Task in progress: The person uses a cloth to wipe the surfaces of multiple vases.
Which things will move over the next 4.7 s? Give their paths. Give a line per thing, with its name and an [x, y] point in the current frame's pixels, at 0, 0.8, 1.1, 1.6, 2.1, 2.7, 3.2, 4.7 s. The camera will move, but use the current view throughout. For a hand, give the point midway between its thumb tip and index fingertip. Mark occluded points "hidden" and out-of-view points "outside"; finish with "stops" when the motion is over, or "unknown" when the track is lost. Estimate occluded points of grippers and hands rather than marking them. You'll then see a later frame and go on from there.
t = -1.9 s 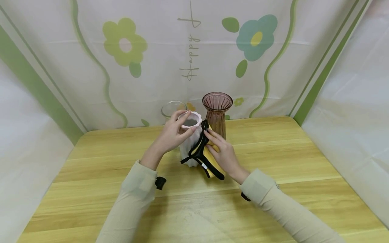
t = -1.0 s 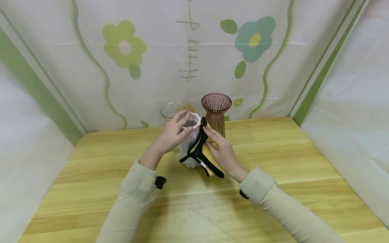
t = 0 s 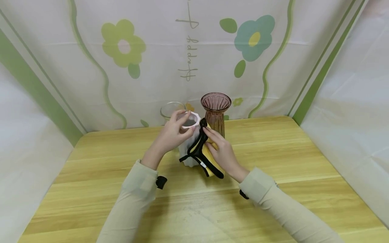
yellow cloth with black trim: [203, 152] [205, 162] [203, 154] [203, 156] [204, 159] [202, 149] [206, 161] [207, 161]
right hand: [205, 136] [205, 146] [205, 138] [204, 139] [205, 143] [204, 134] [206, 145] [208, 145]

